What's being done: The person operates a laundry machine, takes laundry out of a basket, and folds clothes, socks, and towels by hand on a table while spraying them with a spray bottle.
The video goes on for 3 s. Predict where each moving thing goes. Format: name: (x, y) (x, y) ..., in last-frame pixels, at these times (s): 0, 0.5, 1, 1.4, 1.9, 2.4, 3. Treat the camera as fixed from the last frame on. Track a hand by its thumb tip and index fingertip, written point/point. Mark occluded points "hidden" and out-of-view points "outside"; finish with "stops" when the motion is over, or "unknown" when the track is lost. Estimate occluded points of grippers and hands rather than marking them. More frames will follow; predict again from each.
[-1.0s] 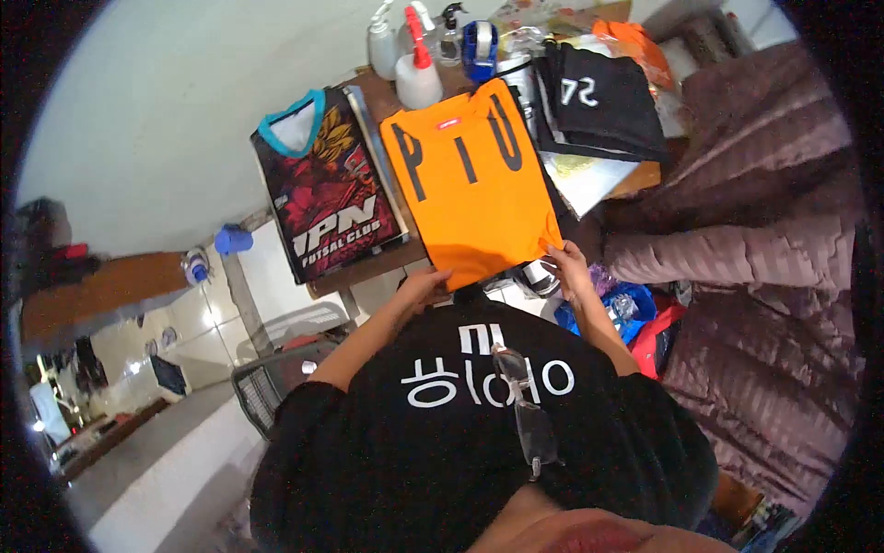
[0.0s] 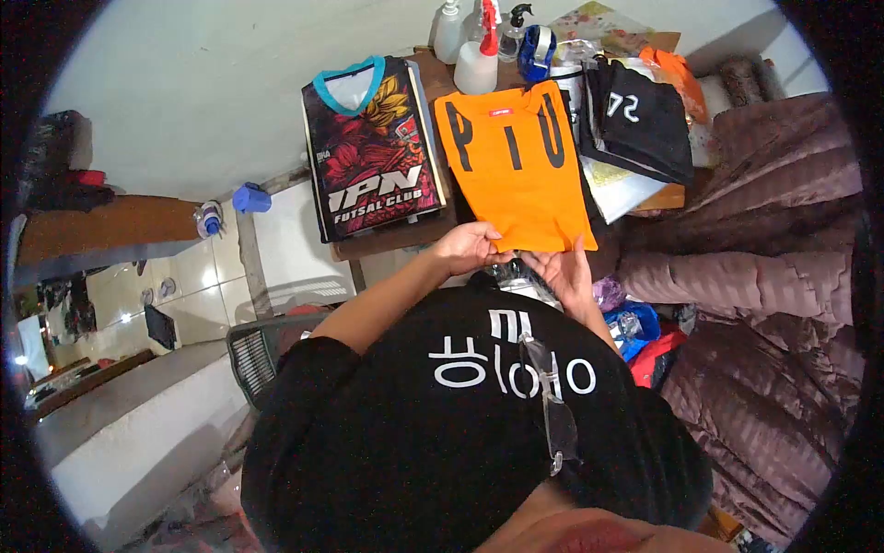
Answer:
folded orange shirt with black PIU lettering: (517, 171) (520, 159) (524, 159) (516, 186) (385, 136) (366, 148) (362, 129)
left hand: (495, 233)/(513, 225) (467, 215)/(489, 214) (437, 144)/(475, 143) (470, 140)/(477, 132) (292, 75)/(313, 64) (319, 150)/(307, 133) (471, 111)/(455, 91)
right hand: (576, 233)/(553, 224) (557, 199)/(558, 181) (559, 197)/(561, 181) (548, 247)/(551, 232) (400, 209)/(402, 175) (510, 250)/(516, 240) (527, 235)/(523, 237)

